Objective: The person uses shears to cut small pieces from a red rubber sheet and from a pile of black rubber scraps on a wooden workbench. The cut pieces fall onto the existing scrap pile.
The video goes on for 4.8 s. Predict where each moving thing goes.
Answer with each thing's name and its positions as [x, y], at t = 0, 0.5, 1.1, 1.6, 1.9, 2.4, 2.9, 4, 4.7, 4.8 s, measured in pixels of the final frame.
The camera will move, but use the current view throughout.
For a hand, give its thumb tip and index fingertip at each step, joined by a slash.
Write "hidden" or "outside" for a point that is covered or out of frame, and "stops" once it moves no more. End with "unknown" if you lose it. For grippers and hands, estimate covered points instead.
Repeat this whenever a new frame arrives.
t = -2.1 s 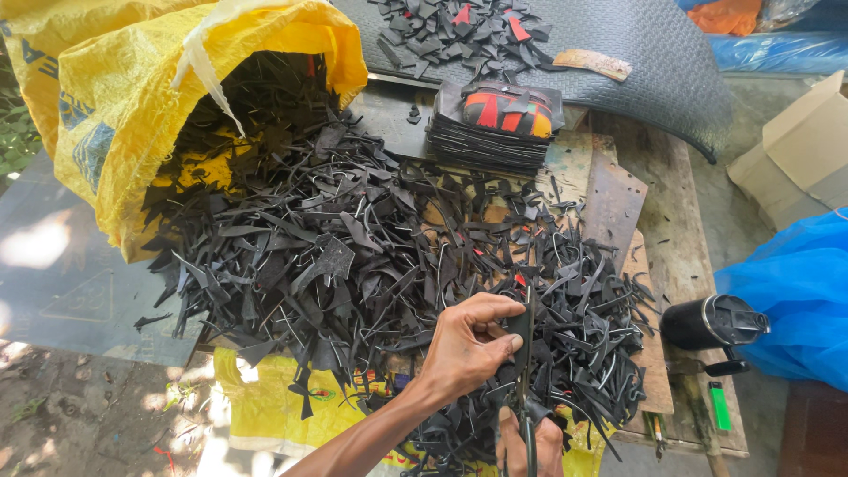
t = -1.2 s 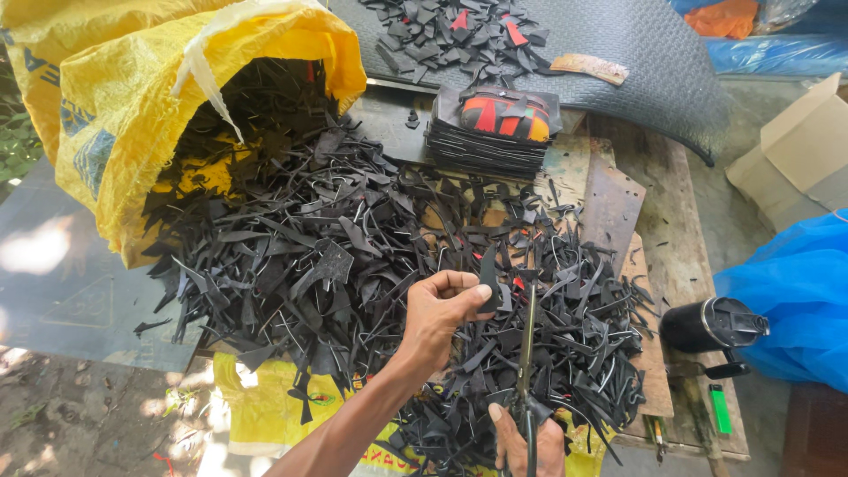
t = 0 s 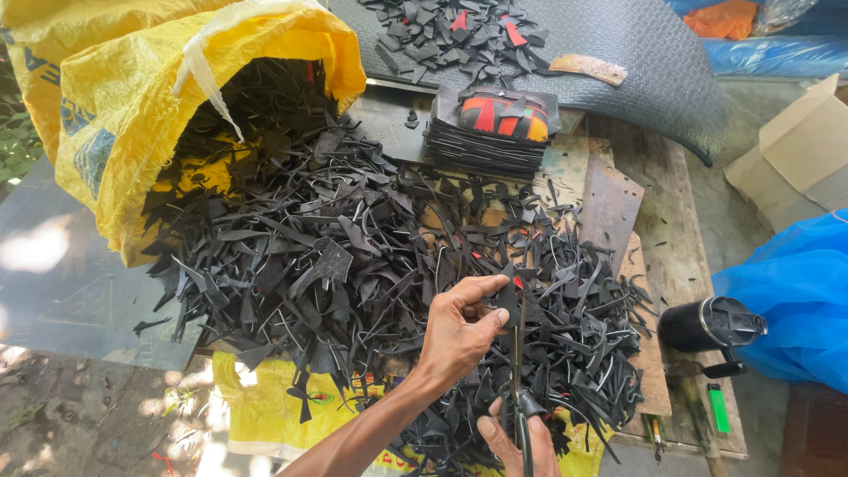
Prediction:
black rubber piece: [507, 298] [510, 302] [508, 303] [511, 304] [511, 305] [513, 310] [519, 317] [524, 321] stops
left hand: [506, 314]/[506, 281] [508, 317]/[509, 282] [506, 318]/[507, 283] [506, 321]/[509, 285] [508, 323]/[511, 287] [509, 325]/[513, 290] [514, 334]/[519, 302] [518, 345]/[523, 305] stops
right hand: [487, 421]/[501, 408] [484, 422]/[495, 414] [486, 417]/[495, 423] [497, 417]/[501, 422] [500, 421]/[503, 425] [501, 420]/[506, 413] [496, 412]/[498, 416] [515, 415]/[504, 419] [505, 407]/[501, 420] [507, 405]/[503, 419]

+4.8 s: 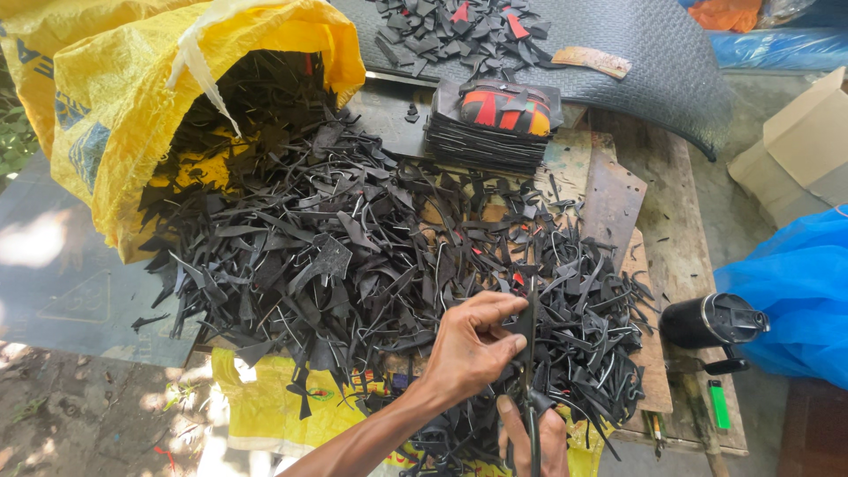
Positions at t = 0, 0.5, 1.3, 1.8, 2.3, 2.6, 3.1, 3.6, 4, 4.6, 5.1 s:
large black-handled shears: [530, 384] [548, 385] [557, 394] [575, 386] [574, 386] [577, 392] [583, 386] [582, 391] [555, 385] [533, 380] [518, 393]
handful of black rubber scraps: hidden [515, 355] [536, 362] [503, 383] [511, 299] [501, 311] hidden hidden hidden hidden hidden
black rubber piece: hidden hidden hidden hidden hidden hidden hidden [521, 284] [474, 300] [462, 292] [494, 317]
left hand: [519, 342]/[525, 304] [469, 390]/[495, 376] [536, 367]/[558, 348] [502, 442]/[516, 341] [501, 304]/[509, 288] [439, 281]/[392, 219] [499, 321]/[501, 307] [522, 296]/[521, 281] [471, 300]/[476, 288] [467, 300]/[464, 293] [496, 317]/[491, 314]
right hand: [507, 402]/[502, 415] [526, 412]/[525, 425] [535, 415]/[533, 424] [548, 407]/[543, 418] [549, 404]/[543, 413] [559, 418]/[546, 410] [559, 407]/[550, 409] [558, 420]/[544, 410] [531, 403]/[531, 420] [507, 404]/[508, 417] [485, 421]/[490, 422]

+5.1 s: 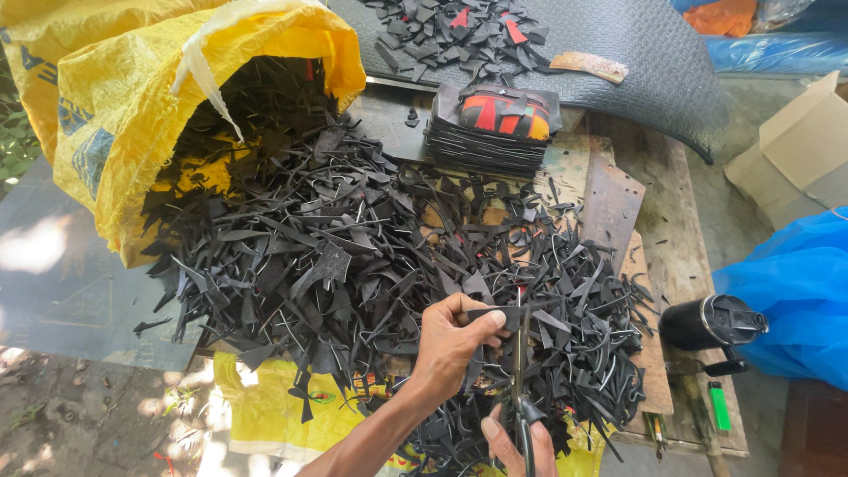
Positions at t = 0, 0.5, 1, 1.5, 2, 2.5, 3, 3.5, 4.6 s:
black rubber piece: [496, 318] [505, 329] [495, 315] [484, 303] [493, 305] [493, 309] [495, 311] [501, 314] [499, 317]
left hand: [498, 318]/[493, 314] [510, 328]/[505, 325] [496, 330]/[489, 300] [486, 323]/[481, 293] [491, 320]/[494, 285] [492, 324]/[496, 285] [497, 327]/[499, 288] [499, 330]/[502, 291] [497, 333]/[502, 295]
right hand: [487, 422]/[491, 423] [503, 419]/[504, 422] [496, 417]/[503, 436] [493, 428]/[495, 427] [478, 431]/[488, 419] [481, 425]/[492, 407] [482, 417]/[491, 421] [499, 425]/[497, 426] [495, 422]/[498, 434]

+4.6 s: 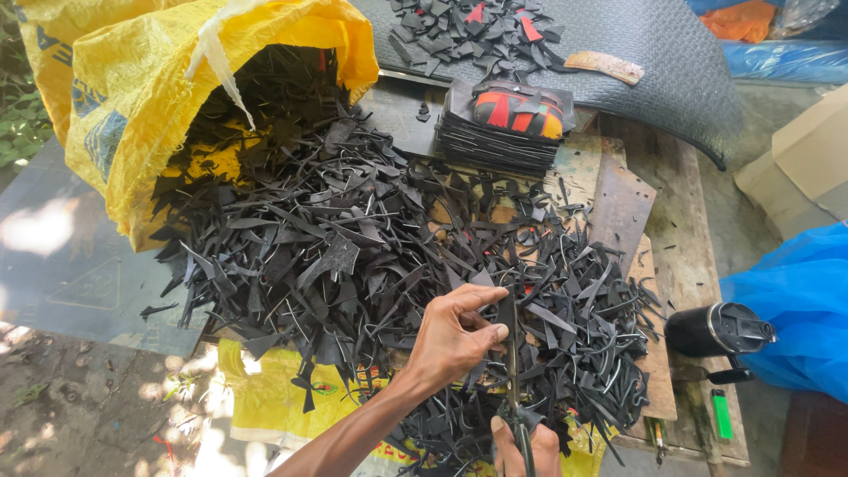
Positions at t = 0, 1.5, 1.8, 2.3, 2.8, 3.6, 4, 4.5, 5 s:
large black-handled shears: [514, 396] [541, 402] [533, 403] [536, 402] [528, 393] [513, 392] stops
black rubber piece: [505, 315] [475, 406] hidden hidden hidden hidden hidden hidden hidden
black rubber piece: hidden hidden hidden [496, 280] [491, 282] [495, 304] [496, 309] [497, 311] [502, 303]
left hand: [502, 331]/[508, 293] [444, 398]/[472, 400] [483, 261]/[494, 234] [489, 288]/[493, 280] [490, 286]/[481, 280] [500, 307]/[487, 301] [501, 311]/[489, 306] [503, 315]/[489, 309] [504, 317]/[499, 306]
right hand: [496, 421]/[498, 434] [531, 433]/[525, 427] [526, 438]/[514, 429] [519, 433]/[510, 425] [498, 421]/[495, 416] [490, 413]/[493, 415] [499, 425]/[492, 428] [490, 415]/[493, 428] [495, 435]/[498, 417]

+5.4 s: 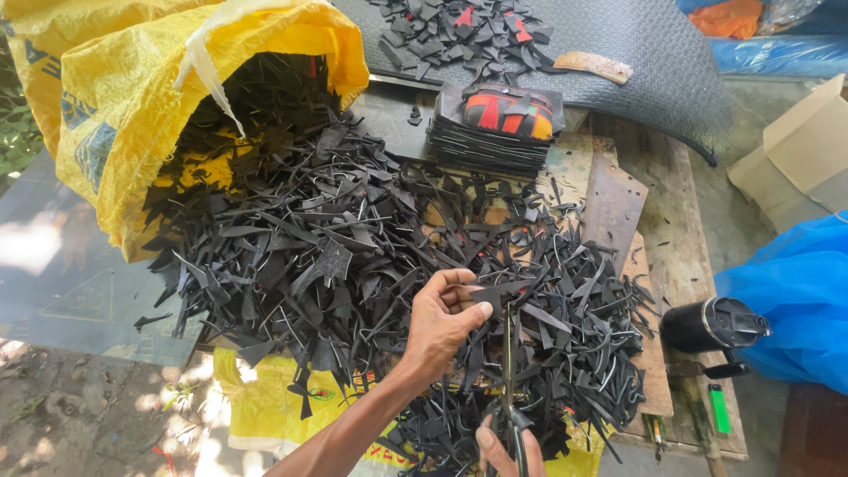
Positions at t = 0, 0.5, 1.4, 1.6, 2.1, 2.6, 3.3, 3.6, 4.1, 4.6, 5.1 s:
large black-handled shears: [509, 399] [510, 396] [513, 390] [514, 393] [514, 402] [530, 399] [536, 403] [533, 402] [531, 399] [518, 399] [515, 398]
black rubber piece: [498, 293] [495, 308] [502, 317] [503, 319] [505, 324] hidden hidden hidden hidden hidden hidden
black rubber piece: hidden hidden hidden hidden hidden hidden hidden [463, 252] [495, 292] [497, 292] [487, 293]
left hand: [488, 309]/[476, 280] [497, 316]/[496, 303] [505, 325]/[506, 305] [507, 327]/[507, 306] [507, 332]/[508, 311] [468, 381]/[488, 364] [480, 294]/[477, 268] [462, 295]/[471, 278] [489, 296]/[487, 296] [483, 299]/[482, 289] [483, 311]/[477, 275]
right hand: [484, 431]/[486, 428] [481, 427]/[486, 413] [494, 414]/[495, 412] [495, 414]/[492, 420] [495, 422]/[489, 427] [509, 423]/[509, 435] [517, 429]/[510, 429] [514, 426]/[513, 432] [511, 419]/[510, 427] [494, 426]/[500, 419] [495, 424]/[498, 424]

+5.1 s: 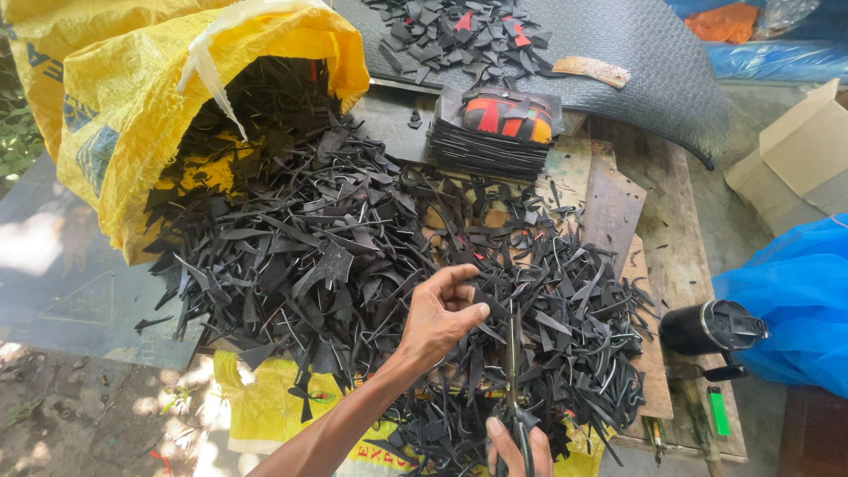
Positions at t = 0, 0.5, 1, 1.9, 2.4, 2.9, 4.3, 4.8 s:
large black-handled shears: [514, 400] [512, 393] [517, 397] [509, 391] [512, 395] [512, 401] [538, 400] [553, 398]
black rubber piece: [486, 294] [500, 318] [501, 313] [500, 311] [504, 316] [508, 320] hidden hidden
handful of black rubber scraps: hidden hidden hidden hidden hidden hidden [486, 326] [511, 332]
left hand: [483, 312]/[476, 276] [492, 316]/[487, 306] [495, 320]/[495, 301] [496, 320]/[500, 294] [502, 325]/[505, 300] [504, 329]/[508, 304] [501, 360]/[499, 279] [504, 344]/[499, 313]
right hand: [494, 426]/[497, 426] [488, 420]/[491, 410] [491, 428]/[497, 418] [483, 417]/[493, 408] [497, 426]/[493, 427] [496, 419]/[495, 426] [521, 425]/[517, 431] [532, 423]/[529, 425]

